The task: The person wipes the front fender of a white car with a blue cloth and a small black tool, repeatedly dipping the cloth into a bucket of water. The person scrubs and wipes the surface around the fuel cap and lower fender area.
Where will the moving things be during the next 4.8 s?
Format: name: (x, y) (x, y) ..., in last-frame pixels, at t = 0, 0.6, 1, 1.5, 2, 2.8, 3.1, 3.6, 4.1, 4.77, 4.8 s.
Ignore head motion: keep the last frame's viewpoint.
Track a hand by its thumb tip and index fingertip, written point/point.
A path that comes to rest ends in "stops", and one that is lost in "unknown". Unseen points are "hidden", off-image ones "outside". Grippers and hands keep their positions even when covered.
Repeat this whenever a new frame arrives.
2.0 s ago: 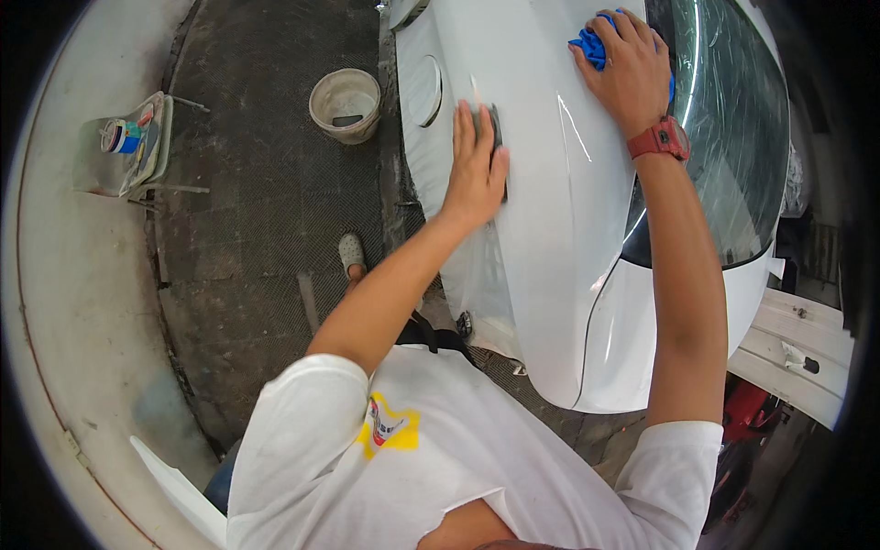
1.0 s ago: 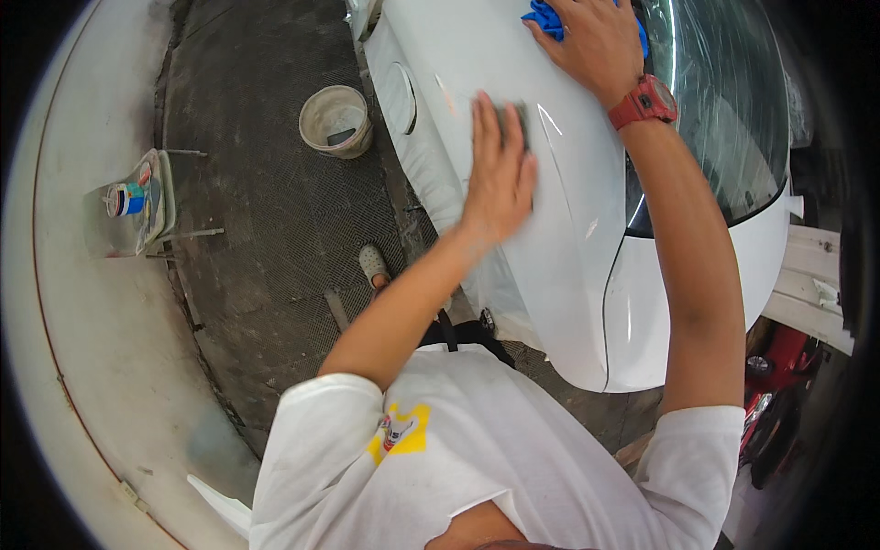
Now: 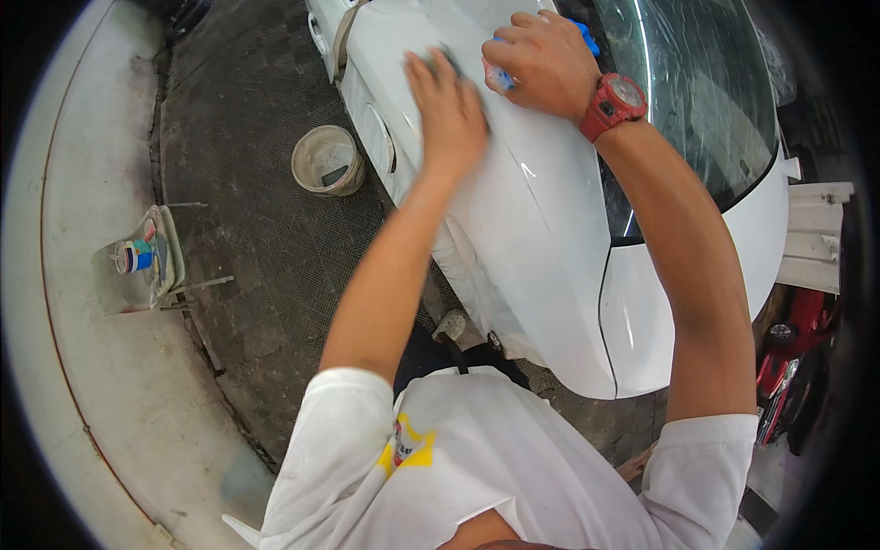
blue cloth: (553, 49) (519, 34) (517, 34) (513, 36) (531, 111) (327, 156) (331, 167) (345, 183) (331, 162) (188, 144) (191, 135)
black sanding block with yellowish sandpaper: (450, 82) (414, 73) (420, 111) (461, 167) (310, 347) (223, 309) (229, 296) (266, 369) (254, 358) hidden hidden
left hand: (471, 89)/(433, 50) (426, 68)/(387, 44) (428, 107)/(389, 82) (482, 174)/(447, 130) (307, 328)/(301, 316) (227, 305)/(220, 292) (233, 298)/(229, 286) (270, 366)/(269, 366) (254, 353)/(255, 353) (224, 131)/(239, 127) (223, 123)/(239, 118)
right hand: (496, 73)/(500, 63) (505, 62)/(497, 38) (509, 57)/(499, 29) (498, 44)/(492, 24) (509, 107)/(519, 91) (316, 162)/(327, 151) (318, 162)/(339, 160) (341, 195)/(338, 182) (339, 150)/(335, 150) (182, 128)/(195, 116) (181, 125)/(192, 111)

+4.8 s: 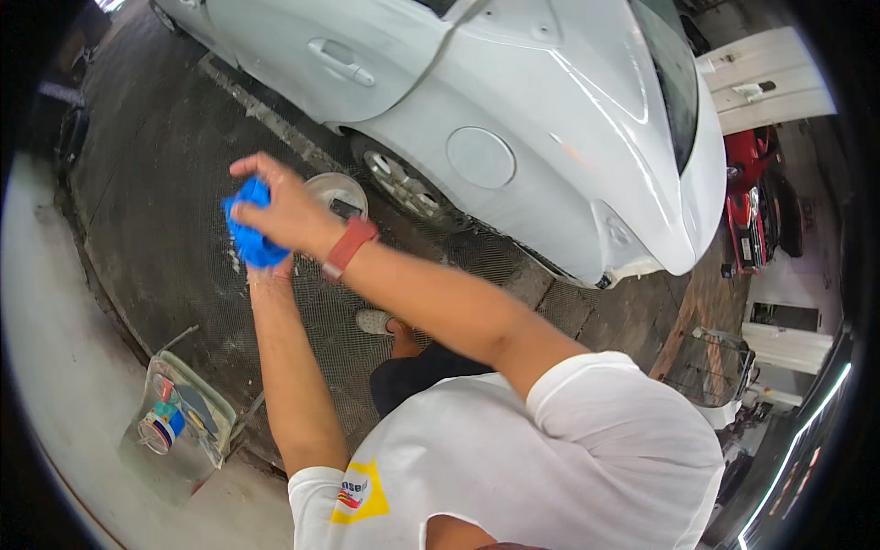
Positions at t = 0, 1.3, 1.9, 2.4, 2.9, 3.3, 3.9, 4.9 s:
blue cloth: (254, 224) (634, 179) (487, 47) (603, 194) (651, 167) (650, 171) (655, 171) (659, 162)
black sanding block with yellowish sandpaper: hidden (417, 489) (437, 500) (556, 456) (571, 445) (580, 430) (596, 326) (617, 306)
left hand: (258, 200)/(269, 188) (412, 480)/(397, 482) (438, 497)/(416, 501) (553, 454)/(539, 463) (570, 442)/(557, 454) (582, 428)/(567, 438) (596, 325)/(582, 323) (615, 309)/(604, 305)
right hand: (232, 215)/(236, 190) (636, 200)/(623, 186) (494, 70)/(474, 62) (615, 210)/(602, 211) (646, 179)/(642, 169) (642, 181)/(642, 173) (649, 179)/(648, 166) (645, 175)/(643, 159)

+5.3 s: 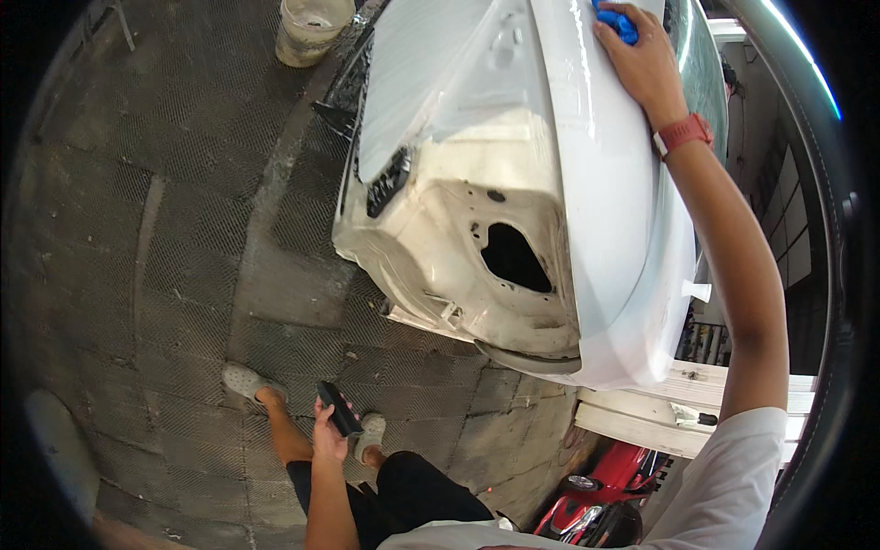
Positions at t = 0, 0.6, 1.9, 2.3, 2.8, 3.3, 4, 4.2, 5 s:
blue cloth: (617, 22) (618, 44) hidden hidden hidden outside outside outside outside
black sanding block with yellowish sandpaper: (338, 410) (197, 351) hidden hidden hidden outside outside outside outside
left hand: (332, 406)/(323, 390) (183, 348)/(181, 327) unknown
right hand: (600, 19)/(607, 5) (596, 49)/(604, 30) unknown

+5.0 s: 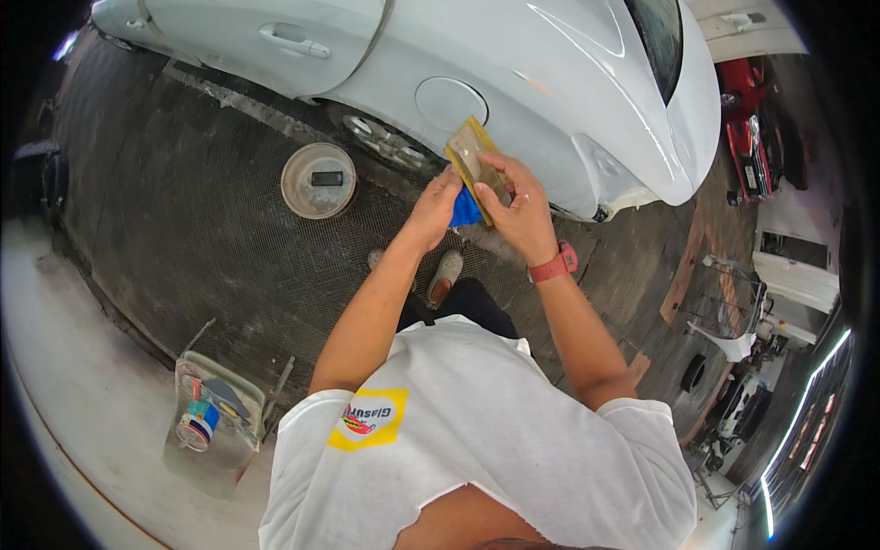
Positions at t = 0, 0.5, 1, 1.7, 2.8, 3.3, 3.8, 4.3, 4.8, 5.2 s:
blue cloth: (463, 208) (467, 203) (490, 158) (371, 221) (420, 393) (434, 394) (439, 390) stops
black sanding block with yellowish sandpaper: (478, 165) (489, 169) (596, 167) (609, 126) (554, 85) (518, 46) (545, 79) (549, 80) (573, 96) (593, 111)
left hand: (455, 166)/(475, 163) (465, 168)/(477, 166) (495, 135)/(482, 124) (376, 206)/(356, 204) (418, 384)/(403, 391) (431, 387)/(417, 393) (436, 382)/(424, 389) stops
right hand: (480, 188)/(483, 160) (481, 193)/(489, 161) (587, 178)/(596, 160) (619, 143)/(604, 127) (575, 102)/(549, 82) (539, 69)/(509, 44) (569, 107)/(541, 85) (562, 94)/(536, 75) (595, 112)/(564, 90) (616, 131)/(583, 110)

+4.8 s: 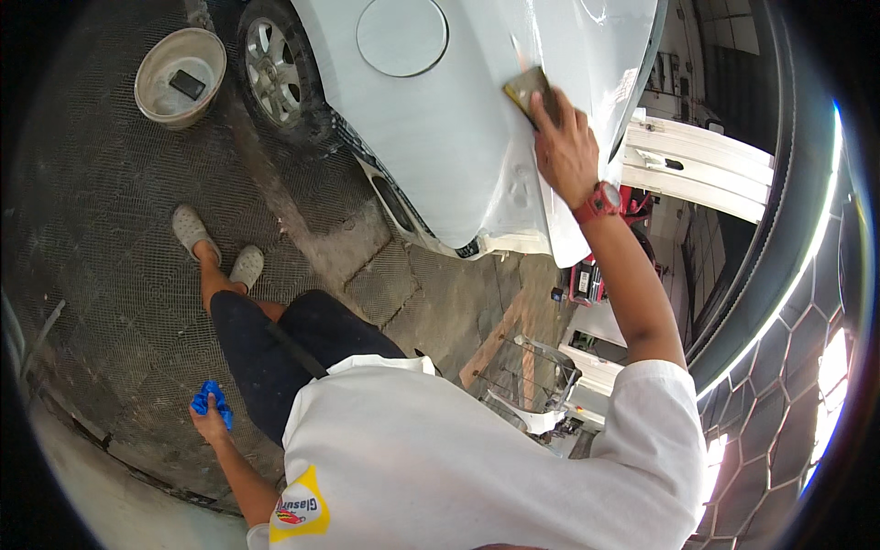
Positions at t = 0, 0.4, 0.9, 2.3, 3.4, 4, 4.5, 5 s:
blue cloth: (212, 403) (214, 398) (207, 392) (208, 389) (208, 384) (211, 385) (206, 381) (209, 378)
black sanding block with yellowish sandpaper: (536, 100) (544, 127) (533, 79) (552, 23) (525, 86) (559, 32) (543, 65) (523, 73)
left hand: (208, 391)/(197, 396) (211, 388)/(196, 393) (203, 380)/(191, 385) (206, 378)/(192, 379) (206, 372)/(192, 376) (211, 372)/(200, 375) (208, 365)/(189, 372) (209, 366)/(195, 367)
right hand: (545, 130)/(535, 88) (553, 160)/(538, 119) (545, 116)/(536, 72) (539, 36)/(548, 14) (515, 102)/(522, 80) (545, 46)/(559, 27) (533, 88)/(542, 66) (508, 85)/(517, 63)

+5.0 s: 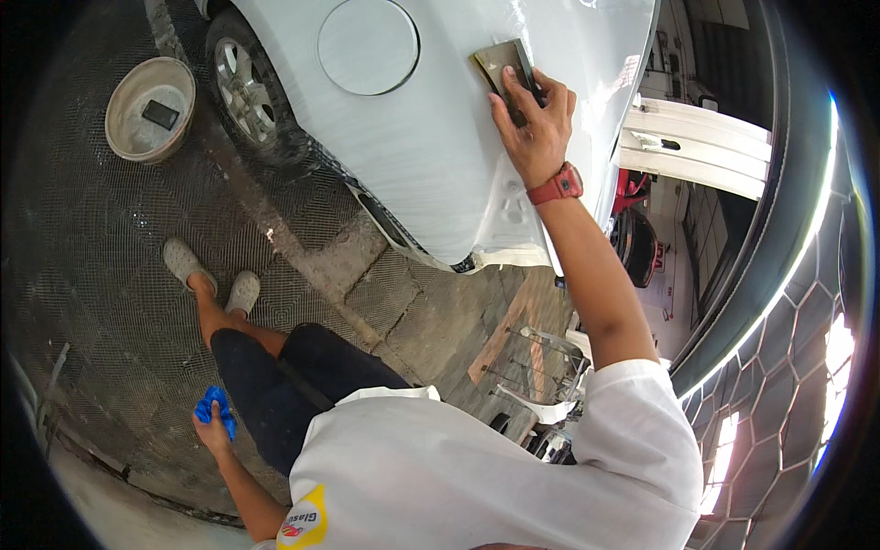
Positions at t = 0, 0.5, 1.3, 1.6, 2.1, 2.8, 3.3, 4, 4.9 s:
black sanding block with yellowish sandpaper: (510, 80) (514, 41) (519, 53) (502, 71) (521, 104) (546, 86) (514, 97) (537, 17) (543, 101)
right hand: (494, 95)/(503, 70) (503, 59)/(514, 33) (504, 73)/(516, 49) (489, 80)/(501, 54) (511, 115)/(520, 89) (534, 112)/(545, 87) (505, 102)/(514, 76) (512, 24)/(530, 1) (529, 130)/(540, 104)

